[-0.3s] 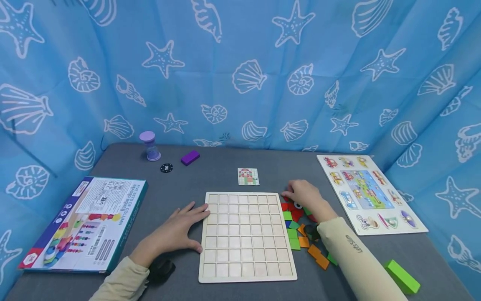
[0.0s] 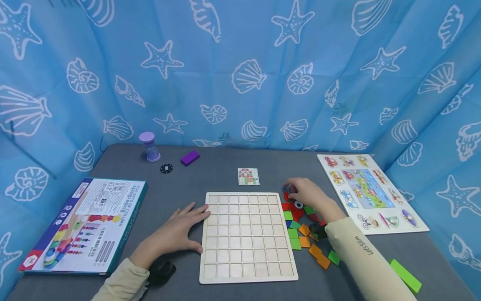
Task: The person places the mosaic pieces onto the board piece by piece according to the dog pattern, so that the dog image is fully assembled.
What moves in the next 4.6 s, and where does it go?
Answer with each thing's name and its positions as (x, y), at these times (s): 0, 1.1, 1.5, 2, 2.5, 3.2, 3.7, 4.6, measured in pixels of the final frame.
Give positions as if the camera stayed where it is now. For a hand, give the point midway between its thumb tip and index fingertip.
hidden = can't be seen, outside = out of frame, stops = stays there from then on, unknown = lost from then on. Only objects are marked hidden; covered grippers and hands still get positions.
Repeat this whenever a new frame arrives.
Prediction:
red quarter-circle tile: (286, 196) (243, 191) (225, 196) stops
orange square tile: (305, 196) (305, 196) (305, 196) (305, 196) (305, 196) (305, 196) (304, 194) (291, 187)
right hand: (290, 193) (250, 194) (230, 199) (228, 201) (231, 197) (313, 196) (312, 196) (292, 190)

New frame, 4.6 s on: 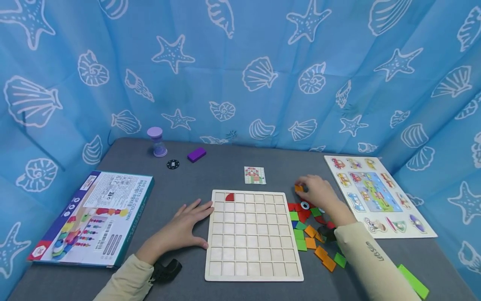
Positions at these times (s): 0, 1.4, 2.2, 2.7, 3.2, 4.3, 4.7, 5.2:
orange square tile: (299, 187) (240, 197) stops
red quarter-circle tile: (320, 194) (320, 194) (318, 190) (262, 192) (249, 196) stops
right hand: (300, 190) (274, 187) (320, 192) (265, 195) (250, 199) (295, 205) (294, 202) (292, 198)

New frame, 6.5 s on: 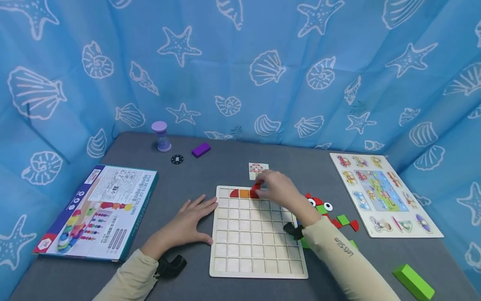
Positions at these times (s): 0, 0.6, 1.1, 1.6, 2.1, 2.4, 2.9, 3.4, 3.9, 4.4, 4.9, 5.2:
red quarter-circle tile: (257, 186) (223, 201) stops
green square tile: (299, 214) (299, 214) (299, 214) (298, 209) (299, 208) (294, 202) (227, 208) (223, 211) stops
right hand: (261, 190) (228, 203) (244, 197) (297, 212) (300, 211) (294, 205) (231, 209) (224, 213) (281, 203) (314, 218) stops

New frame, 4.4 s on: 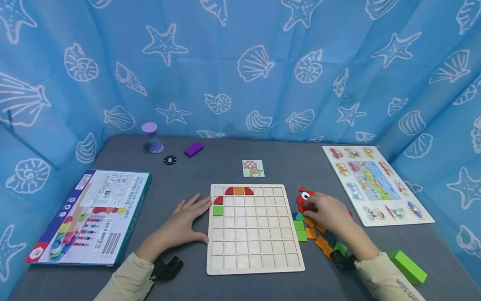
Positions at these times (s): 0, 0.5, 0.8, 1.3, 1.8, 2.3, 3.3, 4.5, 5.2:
red quarter-circle tile: (303, 208) (302, 208) (304, 209) (306, 209) (301, 203) (224, 216) (215, 222) stops
round white eye tile: (305, 196) (305, 196) (305, 196) (305, 196) (305, 196) (305, 196) (305, 196) (305, 194) (270, 190)
right hand: (308, 212) (306, 212) (308, 212) (309, 212) (299, 208) (228, 219) (220, 222) (310, 195) (273, 193)

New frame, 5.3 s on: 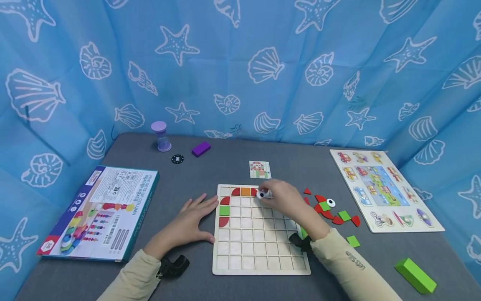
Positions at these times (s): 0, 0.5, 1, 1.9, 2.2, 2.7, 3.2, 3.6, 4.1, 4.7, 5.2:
round white eye tile: (262, 194) (236, 199) stops
small red triangle tile: (307, 191) (307, 191) (307, 191) (307, 190) (303, 189) (253, 199) (246, 202) stops
round white eye tile: (331, 202) (331, 202) (331, 202) (331, 202) (331, 202) (331, 202) (331, 202) (331, 202) (331, 202) (301, 194) (257, 201)
right hand: (265, 197) (239, 200) (239, 201) (311, 191) (306, 192) (257, 202) (249, 205) (268, 197) (332, 202) (303, 197) (260, 204)

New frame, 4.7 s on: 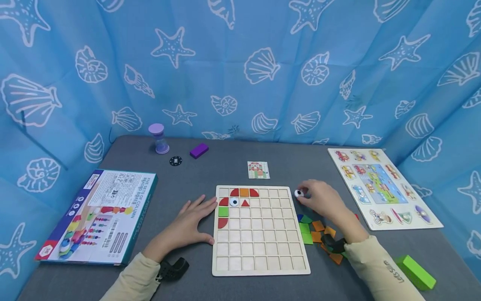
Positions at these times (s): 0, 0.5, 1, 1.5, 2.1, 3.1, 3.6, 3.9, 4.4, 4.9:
round white eye tile: (299, 193) (255, 201) stops
red quarter-circle tile: (303, 201) (303, 201) (303, 200) (303, 200) (290, 197) (235, 210) stops
right hand: (301, 196) (259, 204) (270, 200) (308, 203) (294, 203) (243, 216) (241, 216) (242, 212) (242, 213) (299, 203)

